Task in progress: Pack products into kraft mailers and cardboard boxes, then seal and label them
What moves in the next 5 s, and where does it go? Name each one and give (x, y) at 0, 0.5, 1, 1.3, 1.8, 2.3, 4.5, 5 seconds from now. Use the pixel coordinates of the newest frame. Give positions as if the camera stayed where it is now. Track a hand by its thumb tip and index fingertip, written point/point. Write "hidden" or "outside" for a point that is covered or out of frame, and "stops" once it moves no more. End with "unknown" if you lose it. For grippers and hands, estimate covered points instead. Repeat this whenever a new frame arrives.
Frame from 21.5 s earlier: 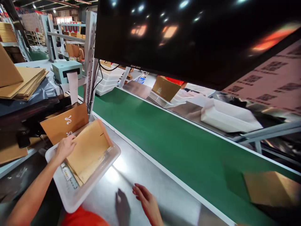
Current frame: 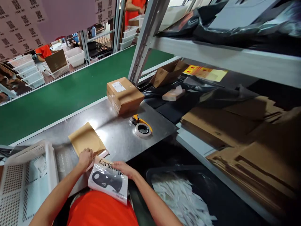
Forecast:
black mask in clear printed packet: (109, 180) (104, 170) (102, 170) (101, 170) (104, 168) (104, 167) (101, 155) hidden
right hand: (110, 165)/(110, 170) (108, 156)/(107, 160) (107, 156)/(109, 162) (107, 155)/(107, 159) (104, 171)/(105, 168) (104, 170)/(104, 168) (98, 153)/(99, 153) (94, 150)/(94, 154)

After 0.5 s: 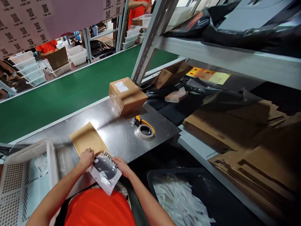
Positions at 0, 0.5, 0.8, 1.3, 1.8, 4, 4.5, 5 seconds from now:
black mask in clear printed packet: (105, 171) (104, 171) (103, 171) (106, 169) (105, 167) (103, 155) hidden hidden
right hand: (110, 157)/(108, 161) (109, 157)/(110, 163) (109, 156)/(109, 159) (105, 172)/(106, 169) (105, 171)/(105, 168) (99, 153)/(101, 153) (95, 150)/(96, 154) (97, 156)/(99, 159)

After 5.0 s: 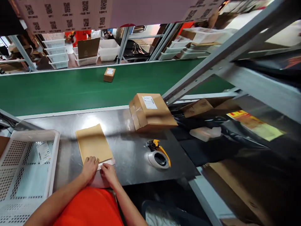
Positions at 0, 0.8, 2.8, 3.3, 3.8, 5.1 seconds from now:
kraft padded mailer with black mark: (95, 146) (93, 152) (91, 161) stops
left hand: (96, 166)/(98, 162) (81, 177)/(83, 176) (81, 197)/(86, 181) (88, 191)/(93, 179) (91, 191)/(93, 180) (84, 183)/(85, 187)
right hand: (100, 164)/(101, 169) (98, 170)/(93, 163) unknown

